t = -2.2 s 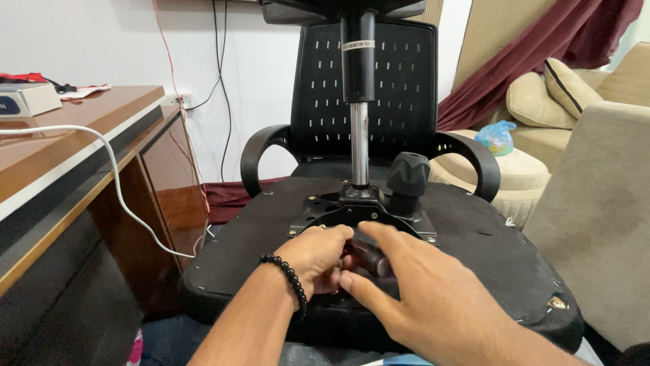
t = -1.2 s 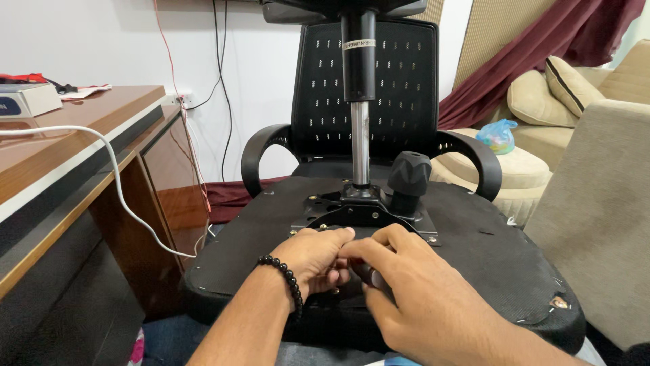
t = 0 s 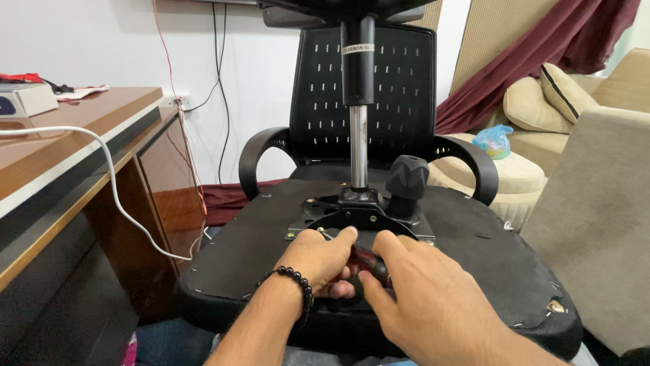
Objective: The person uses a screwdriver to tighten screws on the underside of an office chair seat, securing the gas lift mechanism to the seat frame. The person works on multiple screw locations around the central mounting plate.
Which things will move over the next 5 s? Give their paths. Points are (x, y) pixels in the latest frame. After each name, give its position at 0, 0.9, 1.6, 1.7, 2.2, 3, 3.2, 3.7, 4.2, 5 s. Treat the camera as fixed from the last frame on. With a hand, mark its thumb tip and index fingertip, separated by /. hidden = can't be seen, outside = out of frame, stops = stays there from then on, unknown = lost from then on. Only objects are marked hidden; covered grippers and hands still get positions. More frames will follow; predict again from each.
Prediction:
red and black screwdriver: (364, 260) (360, 262) (365, 264) (365, 261) (366, 261) (367, 254) (363, 260) (371, 255) (362, 251) (366, 244)
left hand: (352, 229)/(352, 267) (353, 219)/(344, 262) (358, 228)/(342, 275) (360, 230)/(346, 274) (348, 242)/(349, 273) (317, 235)/(327, 241) (320, 238)/(322, 226) (320, 243)/(323, 241) (321, 238)/(325, 249) (321, 237)/(318, 230)
right hand: (362, 275)/(385, 265) (382, 289)/(357, 247) (370, 283)/(395, 285) (377, 285)/(386, 266) (365, 274)/(380, 267) (375, 267)/(389, 266) (365, 277)/(380, 272) (385, 283)/(375, 256) (369, 253)/(394, 266) (379, 237)/(374, 262)

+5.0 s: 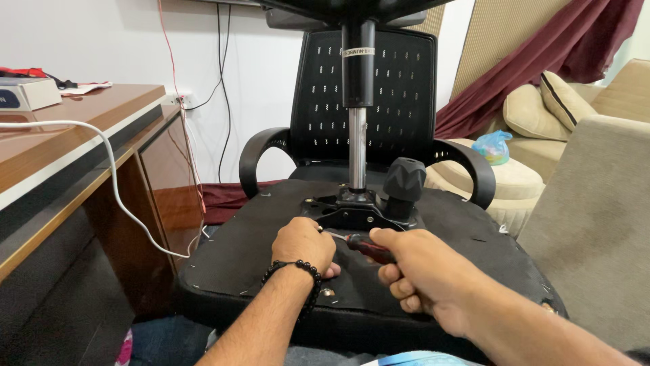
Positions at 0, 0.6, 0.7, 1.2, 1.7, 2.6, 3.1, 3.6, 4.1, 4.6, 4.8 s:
red and black screwdriver: (364, 244) (360, 254) (350, 250) (362, 249) (367, 252) (369, 254) stops
left hand: (320, 236)/(317, 229) (318, 238)/(330, 243) (318, 238)/(327, 239) (322, 238)/(320, 233) (323, 240)/(323, 234) (324, 237)/(323, 235) (322, 236)/(326, 237) (324, 236)/(324, 244) (324, 233)/(324, 234) (323, 232)/(322, 228) (323, 234)/(326, 250)
right hand: (377, 237)/(372, 261) (358, 270)/(377, 252) (358, 250)/(382, 266) (361, 264)/(371, 222) (369, 269)/(370, 219) (384, 264)/(397, 268) (369, 271)/(395, 268) (367, 269)/(384, 256) (379, 275)/(395, 266) (374, 265)/(389, 265) (374, 275)/(392, 256)

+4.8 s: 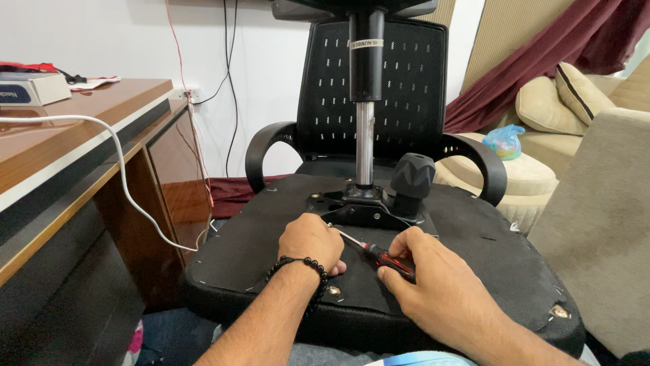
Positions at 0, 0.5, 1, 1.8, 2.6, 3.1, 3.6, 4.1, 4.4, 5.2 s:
red and black screwdriver: (379, 254) (379, 256) (370, 245) (375, 246) (382, 237) (380, 235) (375, 241) (377, 239) (372, 247) (388, 237)
left hand: (330, 231)/(333, 246) (329, 232)/(326, 220) (327, 231)/(326, 224) (330, 230)/(327, 218) (333, 228)/(328, 220) (330, 228)/(330, 246) (331, 229)/(329, 231) (324, 231)/(326, 246) (328, 228)/(330, 243) (334, 231)/(336, 229)
right hand: (382, 273)/(401, 254) (386, 277)/(402, 270) (381, 253)/(399, 261) (384, 256)/(396, 245) (386, 247)/(399, 216) (390, 248)/(400, 214) (384, 235)/(402, 226) (383, 250)/(393, 225) (377, 259)/(398, 250) (395, 234)/(410, 243)

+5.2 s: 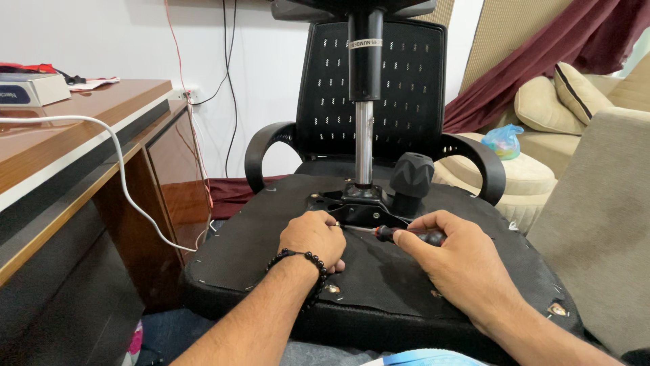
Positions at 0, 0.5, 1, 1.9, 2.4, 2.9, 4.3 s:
red and black screwdriver: (387, 234) (389, 233) (386, 233) (369, 243) (374, 243) stops
left hand: (334, 228)/(336, 227) (335, 226)/(335, 225) (332, 227)/(333, 226) (331, 226)/(333, 246) stops
right hand: (394, 231)/(410, 240) (397, 231)/(414, 240) (395, 228)/(410, 239) (378, 250)/(388, 235) (379, 263)/(388, 232) (378, 248)/(384, 234) (371, 255)/(370, 226)

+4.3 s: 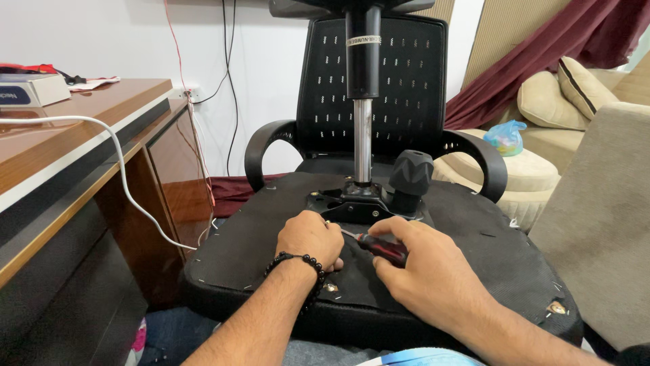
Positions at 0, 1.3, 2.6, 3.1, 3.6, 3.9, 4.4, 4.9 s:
right hand: (370, 255)/(369, 226) (375, 245)/(394, 209) (385, 241)/(387, 250) (384, 235)/(385, 251) (367, 248)/(372, 241) (380, 231)/(381, 243) (371, 266)/(372, 231) (366, 257)/(364, 223)

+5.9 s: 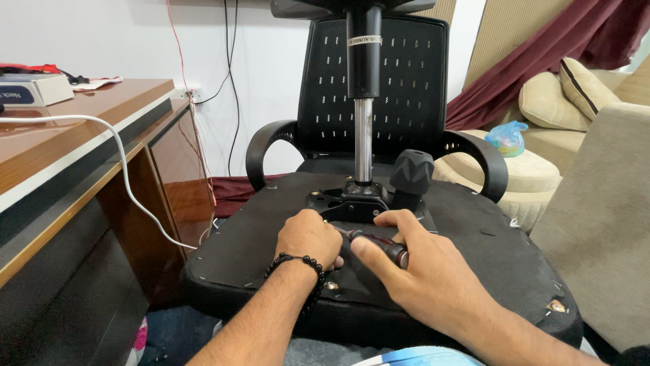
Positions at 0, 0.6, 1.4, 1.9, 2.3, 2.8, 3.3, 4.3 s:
left hand: (327, 225)/(332, 244) (324, 229)/(330, 224) (327, 229)/(327, 224) (326, 227)/(327, 224) (328, 226)/(327, 224) (326, 229)/(329, 245) stops
right hand: (369, 252)/(387, 230) (374, 265)/(377, 224) (388, 237)/(389, 236) (389, 231)/(389, 235) (392, 230)/(391, 235) (399, 221)/(393, 246) (403, 221)/(394, 246) (368, 267)/(378, 252)

